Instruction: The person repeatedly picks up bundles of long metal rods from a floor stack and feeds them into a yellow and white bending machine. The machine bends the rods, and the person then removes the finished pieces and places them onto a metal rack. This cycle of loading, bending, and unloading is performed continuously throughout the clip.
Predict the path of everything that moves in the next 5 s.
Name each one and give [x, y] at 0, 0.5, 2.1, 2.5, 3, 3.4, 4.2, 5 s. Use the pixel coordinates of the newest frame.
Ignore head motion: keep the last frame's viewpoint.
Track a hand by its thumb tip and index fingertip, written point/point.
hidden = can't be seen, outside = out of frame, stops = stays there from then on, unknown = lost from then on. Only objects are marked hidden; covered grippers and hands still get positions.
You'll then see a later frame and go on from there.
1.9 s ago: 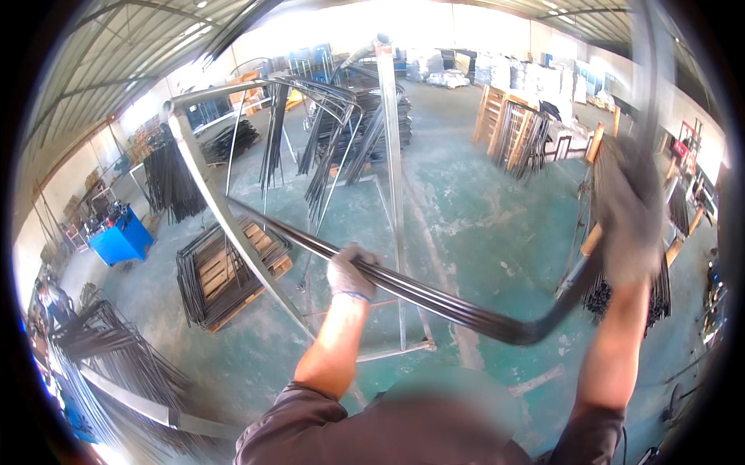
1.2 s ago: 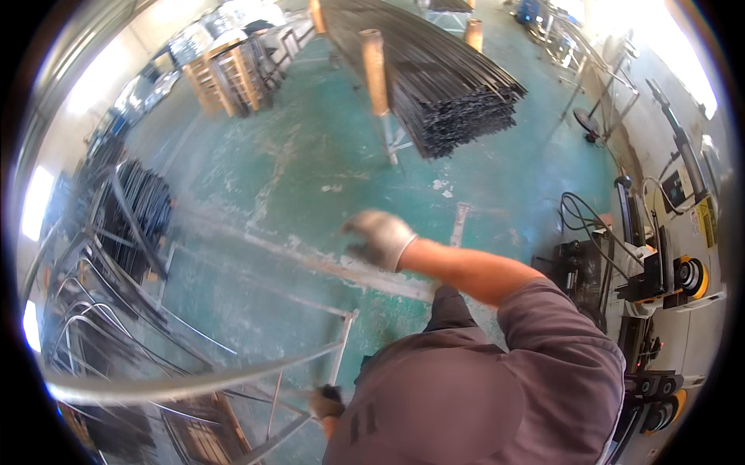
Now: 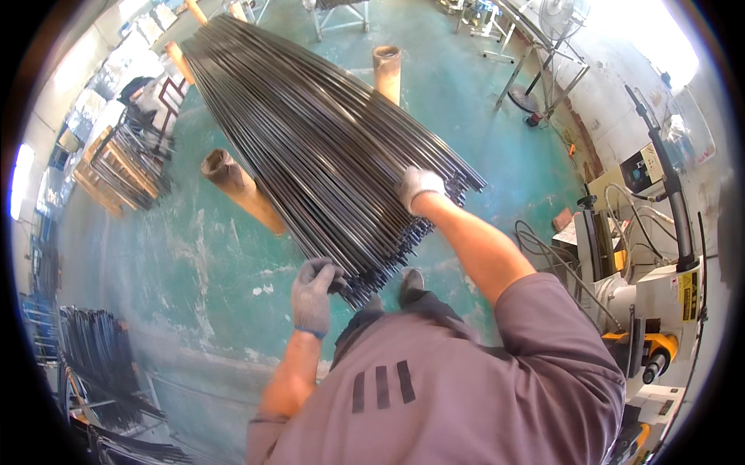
bundle of long dark metal rods: hidden [335, 132] [515, 332] [586, 349] [617, 359] [623, 369] [617, 382] [630, 359]
left hand: [327, 266]/[329, 263] [323, 259]/[325, 256] [525, 227]/[530, 223] [618, 222]/[620, 217] [610, 214]/[609, 225] [614, 192]/[616, 201] [617, 218]/[618, 226] [601, 171]/[602, 179]
right hand: [403, 184]/[414, 182] [397, 183]/[413, 182] [530, 418]/[532, 413] [563, 420]/[562, 416] [616, 398]/[614, 394] [611, 416]/[608, 414] [605, 427]/[604, 423] [606, 437]/[603, 430]

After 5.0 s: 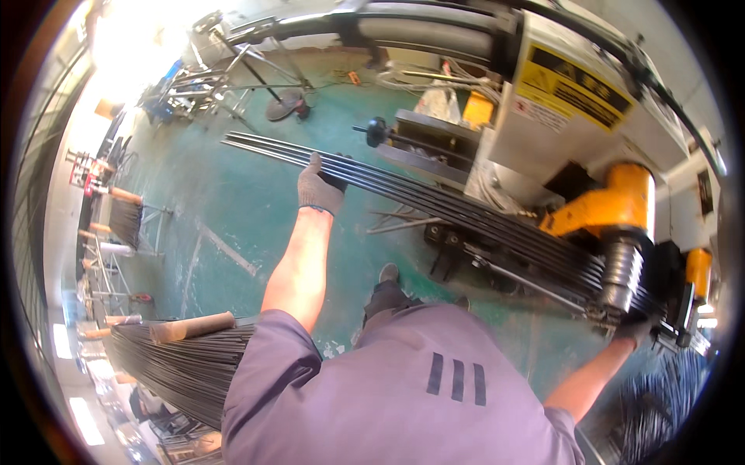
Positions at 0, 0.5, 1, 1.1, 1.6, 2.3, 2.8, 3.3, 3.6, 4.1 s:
bundle of long dark metal rods: [582, 270] [559, 265] [570, 271] [580, 282] [566, 307] [582, 261] [615, 266] [614, 264] [626, 276] [646, 298]
left hand: [313, 156]/[326, 154] [237, 140]/[241, 137] [225, 139]/[240, 138] [219, 140]/[235, 137] [379, 234]/[381, 221] [478, 258]/[479, 253] [413, 198]/[440, 201] [402, 169]/[419, 165] [371, 71]/[382, 69] outside
right hand: [655, 307]/[649, 294] [519, 373]/[531, 365] [541, 357]/[534, 357] [546, 343]/[536, 345] [554, 332]/[549, 336] [558, 357]/[554, 358] [654, 276]/[651, 269] stops

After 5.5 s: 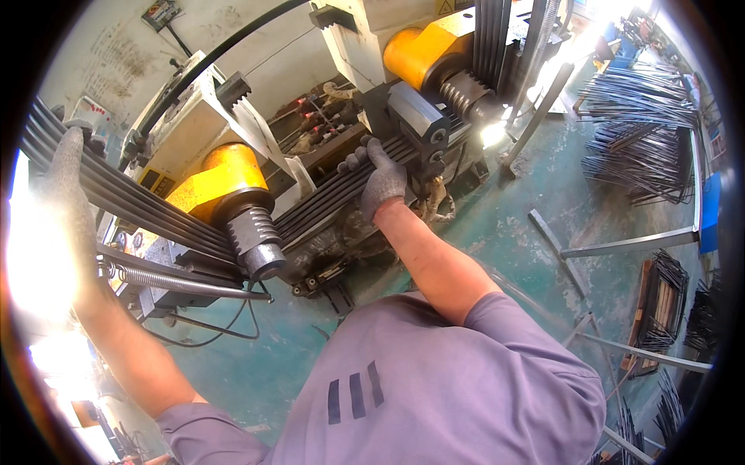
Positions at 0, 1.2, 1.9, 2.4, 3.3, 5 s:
bundle of long dark metal rods: [343, 188] [351, 192] [354, 189] [353, 230] [475, 441] hidden
left hand: [72, 128]/[66, 118] [94, 185]/[88, 157] [92, 193]/[95, 166] [75, 297]/[85, 278] outside [662, 423]/[658, 429]
right hand: [374, 139]/[365, 141] [374, 154]/[371, 155] [369, 167]/[372, 161] [391, 187]/[397, 180] [362, 389]/[359, 386] unknown

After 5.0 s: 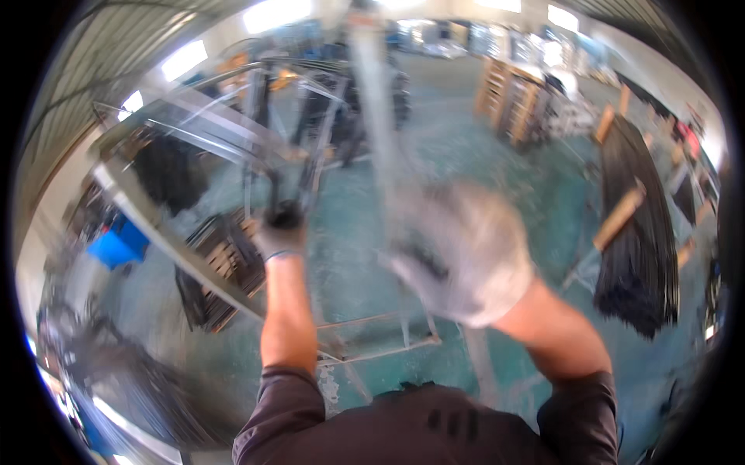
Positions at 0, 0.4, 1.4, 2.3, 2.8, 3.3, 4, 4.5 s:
bundle of long dark metal rods: hidden hidden hidden hidden [649, 239] [653, 229] [642, 257] [633, 311]
left hand: [263, 207]/[272, 205] [370, 334]/[362, 329] [597, 273]/[594, 275] [623, 273]/[621, 273] [620, 275]/[618, 276] [617, 272]/[615, 274] [648, 268]/[649, 282] [652, 307]/[651, 306]
right hand: [409, 248]/[418, 200] [577, 340]/[584, 337] [629, 280]/[633, 291] [643, 271]/[636, 279] [643, 297]/[643, 297] [646, 282]/[646, 283] [601, 419]/[604, 426] outside

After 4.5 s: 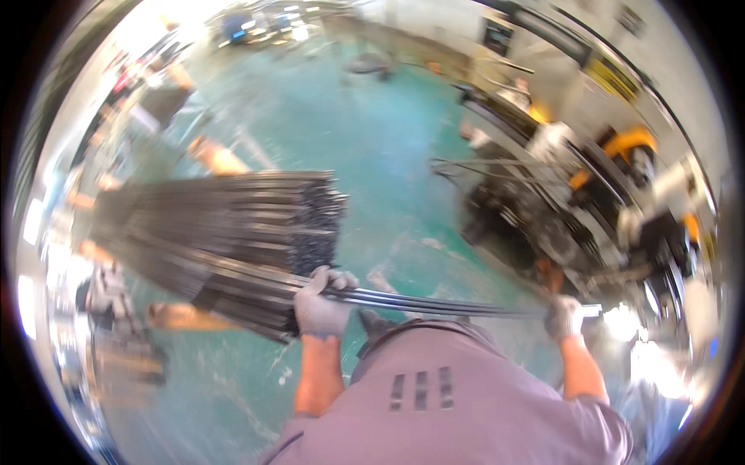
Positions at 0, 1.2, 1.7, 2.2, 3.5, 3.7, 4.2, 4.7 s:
bundle of long dark metal rods: [332, 293] [592, 202] [608, 199] [619, 209] [604, 194] [608, 185] [596, 192] [592, 231]
left hand: [324, 269]/[325, 276] [477, 76]/[481, 77] [504, 88]/[512, 98] [506, 95]/[512, 101] [493, 92]/[504, 97] [444, 69]/[455, 71] [365, 42]/[372, 43] [366, 55]/[366, 50]
right hand: [554, 310]/[551, 309] [637, 278]/[636, 276] [643, 242]/[636, 243] [646, 238]/[641, 243] [646, 256]/[640, 251] [656, 271]/[647, 269] [536, 347]/[541, 347] [564, 308]/[562, 312]

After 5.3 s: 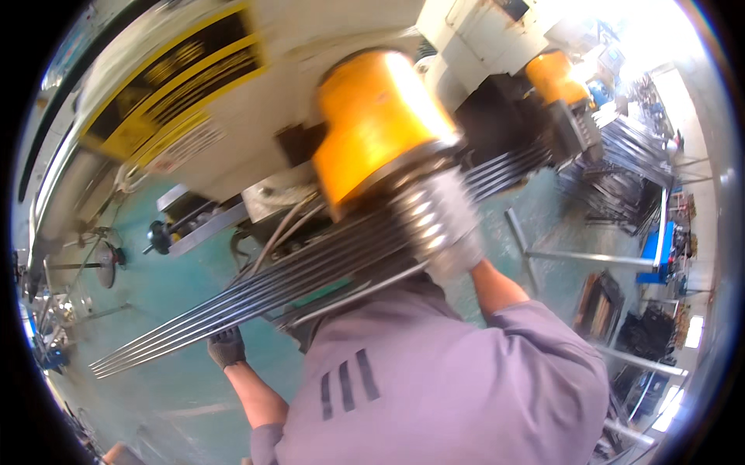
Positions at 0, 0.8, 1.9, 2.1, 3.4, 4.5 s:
bundle of long dark metal rods: [448, 195] [421, 166] [453, 167] [465, 170] [530, 188] [531, 186]
left hand: [206, 333]/[214, 318] [298, 271]/[295, 260] [125, 333]/[137, 301] [69, 357]/[78, 319] unknown
right hand: [444, 236]/[443, 238] [469, 256]/[469, 259] [498, 124]/[490, 125] stops

